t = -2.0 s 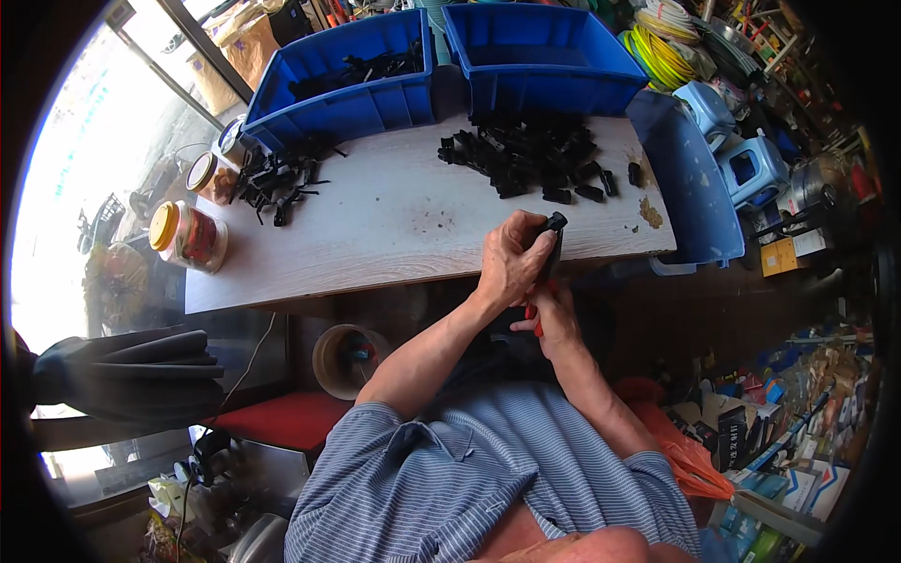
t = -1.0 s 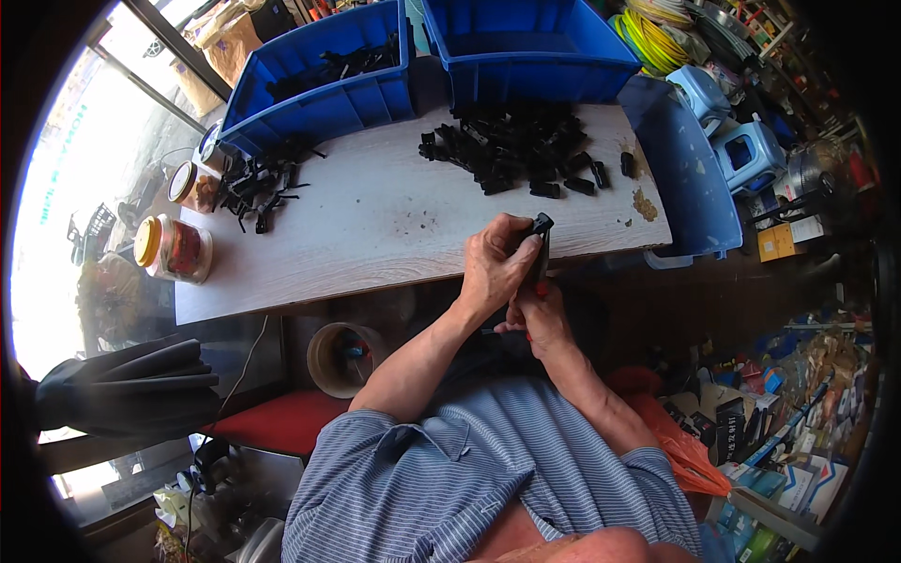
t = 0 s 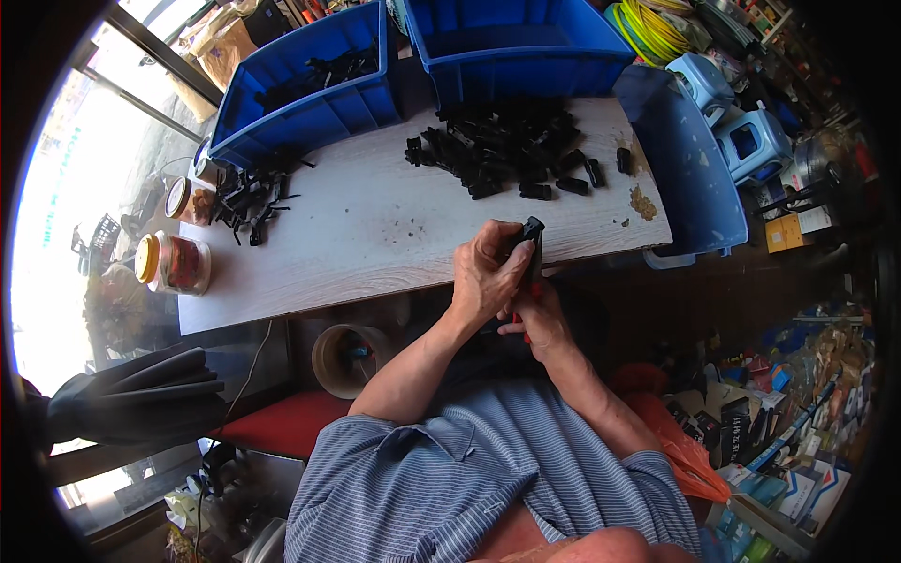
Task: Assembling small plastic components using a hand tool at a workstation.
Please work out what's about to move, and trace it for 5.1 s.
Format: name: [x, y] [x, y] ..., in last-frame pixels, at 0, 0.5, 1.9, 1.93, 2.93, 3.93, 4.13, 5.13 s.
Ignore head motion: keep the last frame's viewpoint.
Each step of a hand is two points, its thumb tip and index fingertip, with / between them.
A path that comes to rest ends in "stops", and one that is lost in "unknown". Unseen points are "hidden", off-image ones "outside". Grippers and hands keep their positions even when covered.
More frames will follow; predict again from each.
red-handled needle-nose pliers: [532, 287] [529, 280] [532, 291] [532, 290] [530, 278] [523, 280] [520, 290] [494, 313]
black plastic clip: hidden hidden [358, 215] [372, 219] [499, 303] [478, 306] [483, 315] [471, 268]
left hand: [527, 246]/[521, 234] [527, 235]/[519, 225] [363, 212]/[356, 202] [373, 215]/[367, 207] [483, 283]/[495, 284] [471, 319]/[473, 280] [478, 318]/[480, 289] [470, 277]/[466, 262]
right hand: [509, 290]/[506, 283] [508, 285]/[507, 285] [515, 297]/[513, 296] [512, 296]/[510, 295] [510, 289]/[510, 273] [496, 279]/[498, 288] [495, 285]/[497, 298] [474, 322]/[473, 308]

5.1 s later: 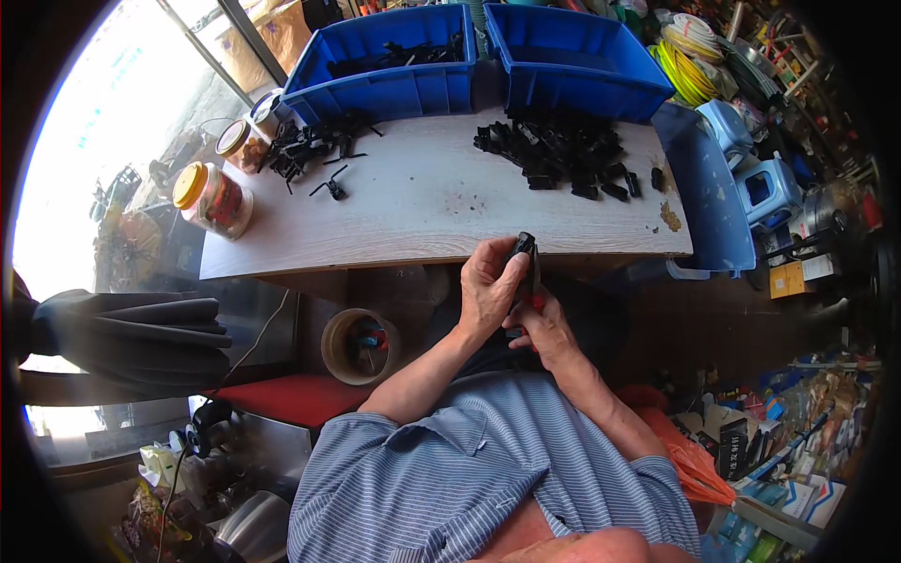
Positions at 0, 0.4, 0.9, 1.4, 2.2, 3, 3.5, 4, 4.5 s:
red-handled needle-nose pliers: [534, 297] [536, 297] [534, 302] [573, 272] [562, 289] [554, 288] [555, 287] [548, 289] [556, 282]
black plastic clip: [522, 248] [525, 248] [526, 252] [568, 182] hidden hidden hidden hidden hidden
black plastic clip: [335, 189] [335, 189] [335, 189] [335, 189] [386, 192] [517, 292] [532, 290] [521, 298] [522, 296]
left hand: [522, 255]/[517, 243] [526, 255]/[521, 243] [527, 261]/[522, 249] [573, 189]/[563, 174] [380, 209]/[382, 191] [498, 264]/[519, 284] [522, 280]/[531, 286] [519, 284]/[517, 295] [519, 310]/[524, 278]
right hand: [516, 302]/[512, 292] [518, 304]/[515, 294] [515, 302]/[514, 298] [557, 263]/[554, 265] [545, 289]/[543, 290] [535, 292]/[534, 288] [535, 293]/[536, 289] [526, 291]/[535, 299] [535, 278]/[537, 284]

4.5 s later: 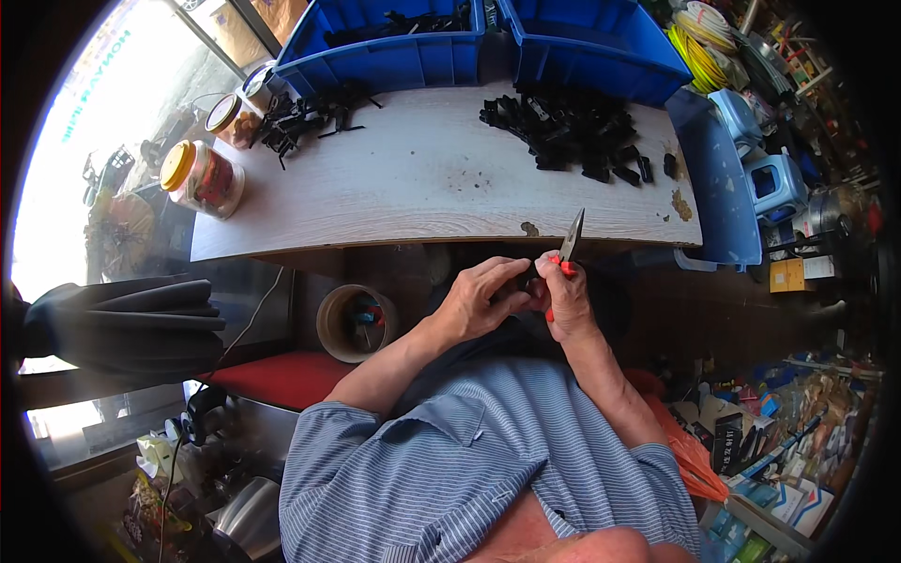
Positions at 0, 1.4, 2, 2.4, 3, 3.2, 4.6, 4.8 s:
red-handled needle-nose pliers: [562, 266] [540, 282] [553, 276] [575, 268] [567, 279] [569, 274] [557, 267] [556, 270]
black plastic clip: [527, 280] [534, 229] [552, 223] hidden hidden hidden hidden hidden
black plastic clip: [339, 120] [339, 120] [339, 120] [339, 120] [361, 123] [397, 146] [525, 279] [526, 278]
left hand: [522, 294]/[528, 261] [531, 238]/[528, 227] [553, 230]/[546, 221] [505, 103]/[488, 77] [367, 134]/[350, 129] [405, 158]/[394, 141] [516, 262]/[527, 261] [522, 262]/[533, 270]
right hand: [540, 261]/[541, 267] [525, 285]/[520, 273] [535, 271]/[528, 272] [559, 269]/[556, 269] [554, 278]/[549, 280] [552, 273]/[549, 274] [537, 272]/[540, 265] [536, 273]/[540, 269]

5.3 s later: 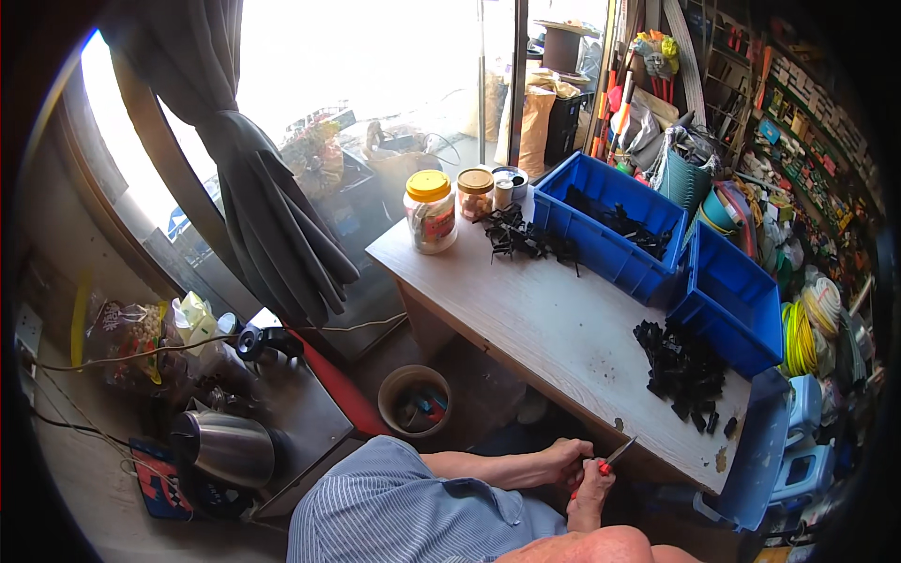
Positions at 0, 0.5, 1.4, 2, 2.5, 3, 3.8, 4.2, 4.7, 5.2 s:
red-handled needle-nose pliers: [602, 467] [619, 464] [619, 462] [595, 451] [589, 461] [589, 463] [591, 463] [598, 464] [607, 476] [602, 473]
black plastic clip: [590, 456] [592, 456] [595, 447] [608, 405] [611, 421] [613, 421] [613, 423] [626, 415] hidden hidden
left hand: [590, 449]/[584, 461] [587, 453]/[598, 449] [592, 452]/[594, 439] [603, 409]/[606, 403] [606, 426]/[607, 418] [605, 427]/[606, 419] [607, 428]/[607, 419] [622, 420]/[619, 412] [624, 289]/[627, 265] [556, 283]/[566, 255]
right hand: [587, 458]/[588, 468] [607, 453]/[608, 455] [612, 454]/[607, 452] [582, 444]/[579, 440] [577, 457]/[578, 448] [577, 452]/[575, 447] [580, 447]/[571, 449] [588, 460]/[584, 455] [598, 472]/[597, 467] [598, 469]/[591, 465]

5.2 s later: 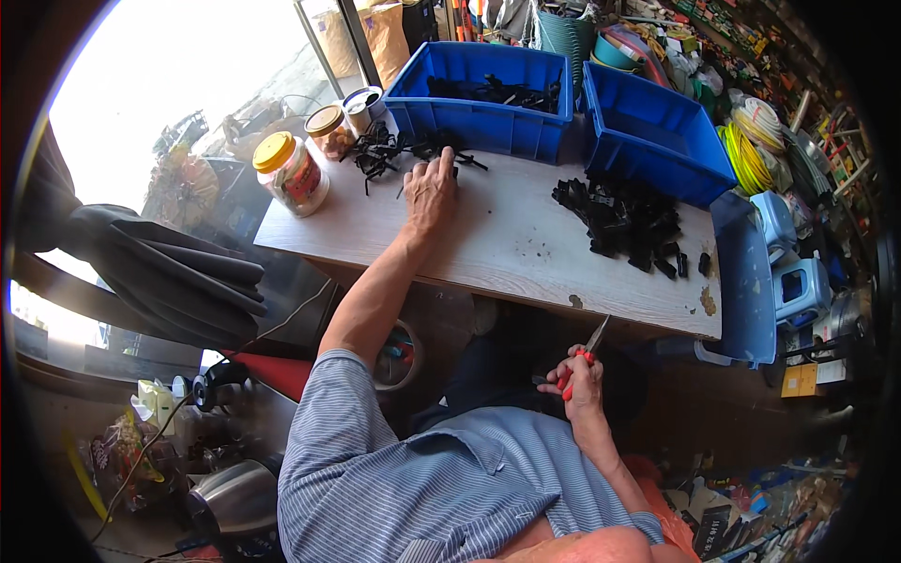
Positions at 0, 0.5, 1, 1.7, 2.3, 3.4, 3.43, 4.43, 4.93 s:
black plastic clip: hidden hidden [486, 202] [545, 355] [556, 357] [551, 355] [552, 353] [555, 320] [566, 305]
black plastic clip: hidden [477, 177] [528, 215] stops
left hand: [448, 181]/[445, 149] [475, 187]/[476, 169] [495, 211]/[491, 191] [549, 344]/[550, 349] [553, 331]/[566, 332] [550, 336]/[557, 338] [549, 336]/[557, 336] [553, 328]/[553, 318] [562, 310]/[562, 302]
right hand: [576, 354]/[568, 352] [571, 354]/[566, 352] [572, 350]/[571, 346] [562, 350]/[561, 343] [565, 347]/[562, 344] [562, 342]/[560, 353] [566, 340]/[563, 350] [577, 343]/[574, 350] [550, 357]/[549, 347]

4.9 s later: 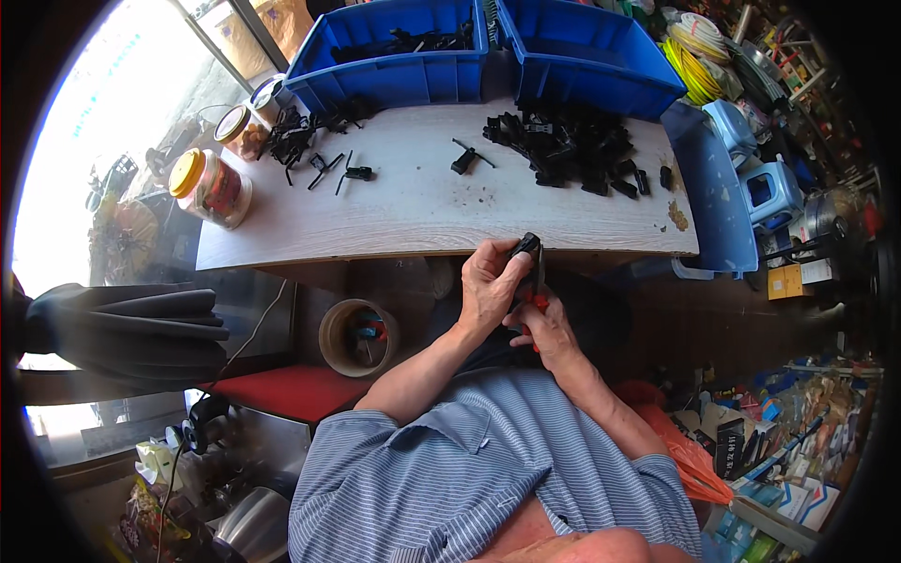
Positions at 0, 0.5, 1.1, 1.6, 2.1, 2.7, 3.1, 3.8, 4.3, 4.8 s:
red-handled needle-nose pliers: [538, 297] [537, 300] [539, 303] [539, 303] [558, 285] [571, 292] [566, 289] [560, 289] stops
black plastic clip: [525, 248] [528, 249] [530, 253] [532, 254] [563, 212] hidden hidden hidden hidden hidden
black plastic clip: [463, 160] [463, 160] [463, 160] [463, 160] [463, 160] [470, 156] [466, 175] [530, 288] hidden hidden
left hand: [522, 254]/[520, 245] [527, 257]/[524, 247] [530, 260]/[525, 252] [534, 262]/[527, 252] [565, 221]/[556, 212] [470, 165]/[476, 144] [486, 182]/[487, 172] [527, 260]/[525, 252] [529, 288]/[534, 296] [526, 296]/[533, 291]
right hand: [520, 306]/[518, 295] [522, 304]/[518, 293] [519, 302]/[515, 298] [519, 303]/[517, 301] [543, 278]/[537, 281] [557, 295]/[554, 292] [548, 288]/[547, 290] [540, 289]/[543, 278] [536, 296]/[539, 294] [540, 295]/[542, 291]

